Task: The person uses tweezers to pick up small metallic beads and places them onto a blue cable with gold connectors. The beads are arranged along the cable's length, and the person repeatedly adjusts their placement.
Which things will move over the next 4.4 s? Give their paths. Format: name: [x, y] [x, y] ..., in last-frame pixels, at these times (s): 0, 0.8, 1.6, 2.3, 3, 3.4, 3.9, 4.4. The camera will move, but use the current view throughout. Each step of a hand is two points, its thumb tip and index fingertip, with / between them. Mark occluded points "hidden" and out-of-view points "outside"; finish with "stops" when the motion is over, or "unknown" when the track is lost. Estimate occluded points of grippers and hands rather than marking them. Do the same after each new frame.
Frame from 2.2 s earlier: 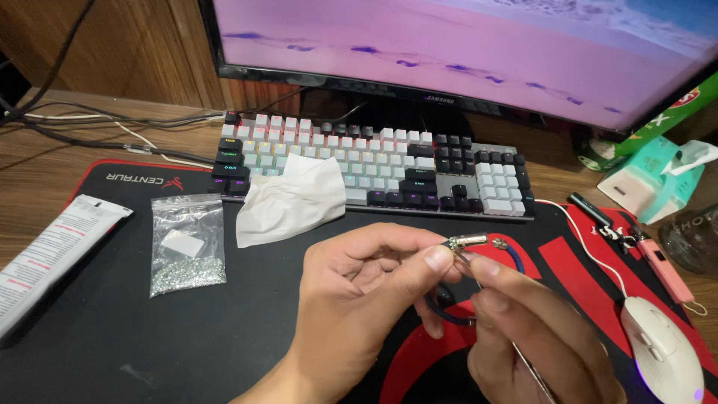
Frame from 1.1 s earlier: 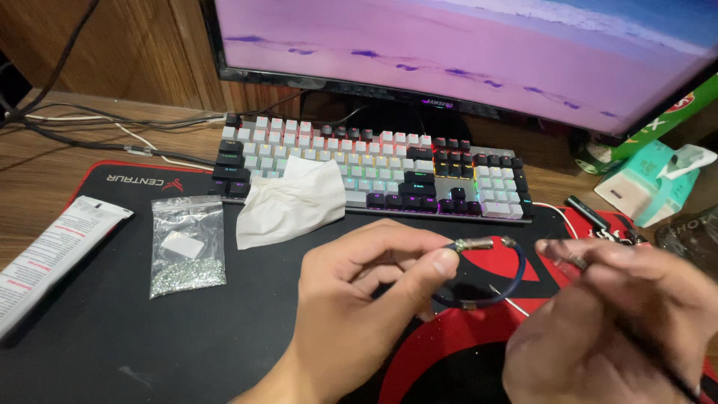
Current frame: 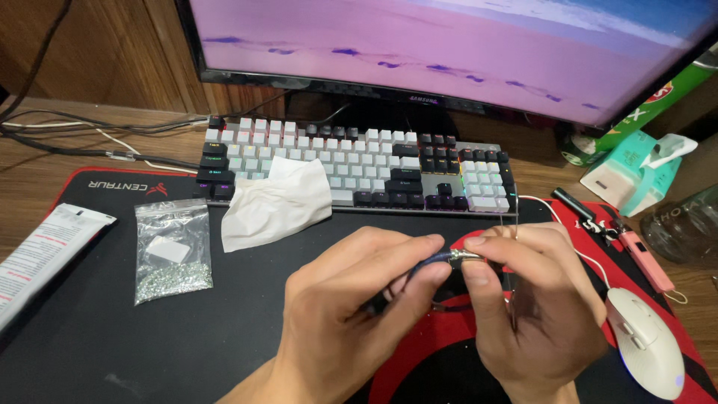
metal tweezers: [512, 269] [509, 275] [515, 274] [512, 279] [515, 280] [519, 281] stops
left hand: [442, 272]/[442, 243] [439, 271]/[441, 263] [442, 275]/[445, 258] [441, 275]/[445, 263] [443, 277]/[445, 263] [444, 281]/[450, 265] [444, 274]/[448, 268] [447, 274]/[452, 270]
right hand: [478, 256]/[479, 245] [473, 269]/[475, 253] [475, 267]/[479, 257] [471, 267]/[478, 259] [472, 266]/[481, 260] [478, 266]/[484, 261] [477, 265]/[480, 266] [479, 267]/[482, 267]

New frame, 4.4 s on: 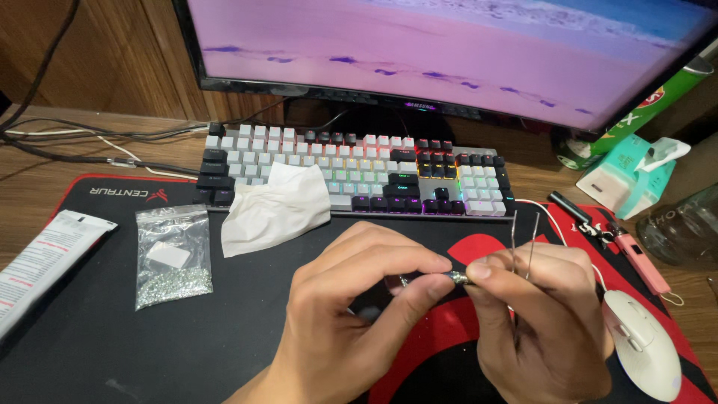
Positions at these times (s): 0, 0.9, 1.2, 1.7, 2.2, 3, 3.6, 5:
blue cord bracelet with metal connectors: [432, 277] [424, 276] [419, 276] [417, 275] [418, 275] [421, 273] [420, 235] [430, 211]
metal tweezers: [518, 286] [506, 270] [503, 270] [498, 267] [500, 267] [495, 263] [475, 199] [534, 194]
left hand: [442, 277]/[447, 273] [439, 271]/[435, 260] [435, 266]/[431, 260] [433, 263]/[429, 263] [435, 263]/[433, 255] [432, 258]/[430, 256] [406, 238]/[397, 197] [429, 252]/[422, 242]
right hand: [475, 270]/[477, 270] [471, 260]/[473, 250] [465, 261]/[461, 252] [458, 263]/[458, 251] [461, 257]/[458, 247] [457, 257]/[452, 246] [447, 199]/[439, 191] [510, 222]/[509, 180]

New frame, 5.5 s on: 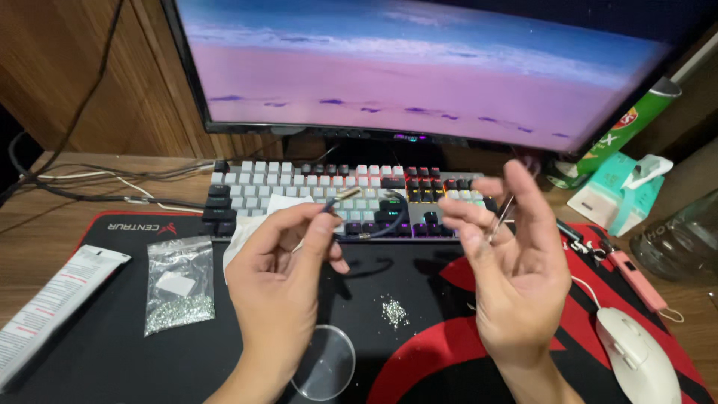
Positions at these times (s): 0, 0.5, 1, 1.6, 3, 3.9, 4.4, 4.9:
blue cord bracelet with metal connectors: [366, 214] [339, 220] [309, 222] [312, 229] [318, 229] stops
metal tweezers: [505, 210] [442, 248] [397, 272] [412, 275] [412, 287] [410, 287] [408, 287] [407, 292]
left hand: [326, 223]/[326, 211] [308, 210]/[324, 211] [312, 208]/[336, 206] [335, 220]/[353, 229] [340, 221]/[356, 234] stops
right hand: [471, 229]/[517, 167] [430, 240]/[419, 268] [384, 287]/[380, 278] [397, 286]/[396, 283] [399, 300]/[400, 304] stops

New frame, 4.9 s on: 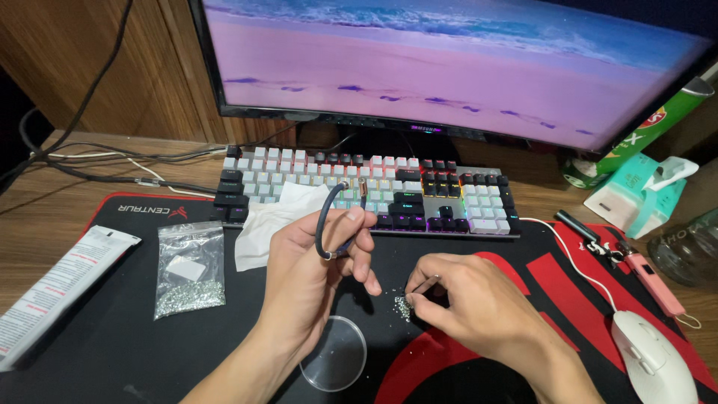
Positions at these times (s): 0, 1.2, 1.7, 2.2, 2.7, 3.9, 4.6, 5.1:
blue cord bracelet with metal connectors: [341, 220] [318, 198] stops
metal tweezers: [423, 287] [357, 328] [351, 329] [351, 330] [355, 330] [348, 336] stops
left hand: [360, 210]/[377, 227] [331, 192]/[353, 203] stops
right hand: [416, 299]/[415, 301] [339, 333]/[337, 334] [336, 334]/[338, 336] [335, 333]/[339, 335] [338, 334]/[338, 335] [333, 339]/[336, 341] stops

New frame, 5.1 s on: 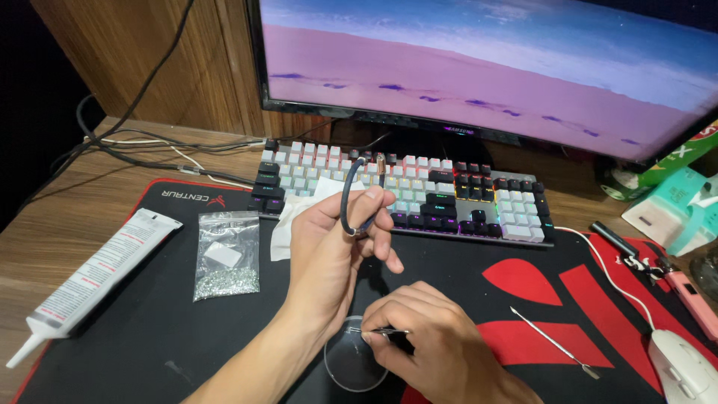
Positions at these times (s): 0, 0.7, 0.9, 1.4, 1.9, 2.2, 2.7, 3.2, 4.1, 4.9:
blue cord bracelet with metal connectors: [362, 195] [363, 196] [363, 196] [363, 197] [364, 197] [365, 196] [428, 247] [468, 259] [458, 235] [456, 208]
metal tweezers: [381, 331] [384, 330] [384, 331] [385, 328] [384, 328] [388, 326] [551, 274] [589, 311] [577, 321] [584, 319]
left hand: [379, 190]/[397, 204] [379, 190]/[396, 205] [379, 191]/[397, 204] [380, 190]/[397, 205] [381, 190]/[398, 203] [379, 190]/[397, 202] [412, 215]/[416, 227] [438, 244]/[438, 240] [442, 247]/[439, 238] [461, 255]/[453, 251]
right hand: [368, 329]/[372, 336] [367, 333]/[368, 336] [365, 333]/[369, 335] [368, 327]/[370, 333] [367, 330]/[370, 334] [372, 328]/[373, 330] [506, 256]/[516, 255] [546, 276]/[560, 284] [532, 289]/[554, 294] [550, 289]/[559, 293]

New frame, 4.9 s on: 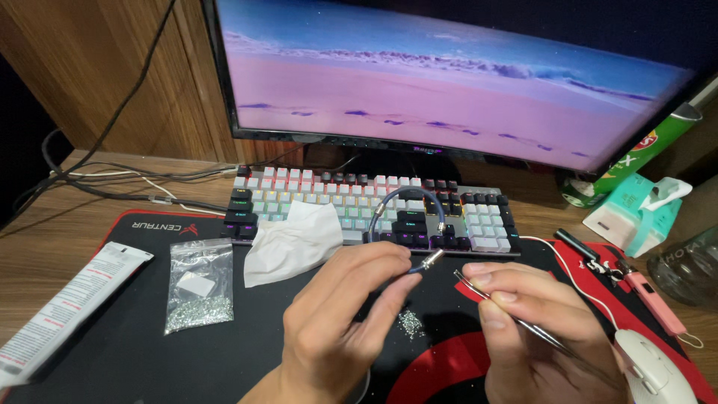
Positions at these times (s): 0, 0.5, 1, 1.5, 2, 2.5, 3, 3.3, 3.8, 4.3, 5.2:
blue cord bracelet with metal connectors: [407, 227] [419, 227] [403, 235] [401, 265] [396, 266] [398, 271] [401, 273] stops
metal tweezers: [527, 324] [513, 330] [509, 333] [570, 294] [470, 338] [468, 333] stops
left hand: [414, 271]/[406, 268] [398, 281]/[414, 267] [388, 263]/[389, 257] [375, 237]/[389, 249] [402, 264]/[418, 292] [405, 267]/[416, 297] [408, 273]/[417, 296] [408, 270]/[416, 292] [408, 268]/[416, 293] stops
right hand: [497, 298]/[504, 301] [485, 308]/[494, 310] [481, 313]/[489, 312] [541, 268]/[551, 277] [440, 310]/[443, 304] [441, 297]/[445, 297] [440, 294]/[439, 298] [440, 289]/[440, 295] [438, 286]/[439, 292] [439, 290]/[440, 291] [440, 296]/[444, 294]

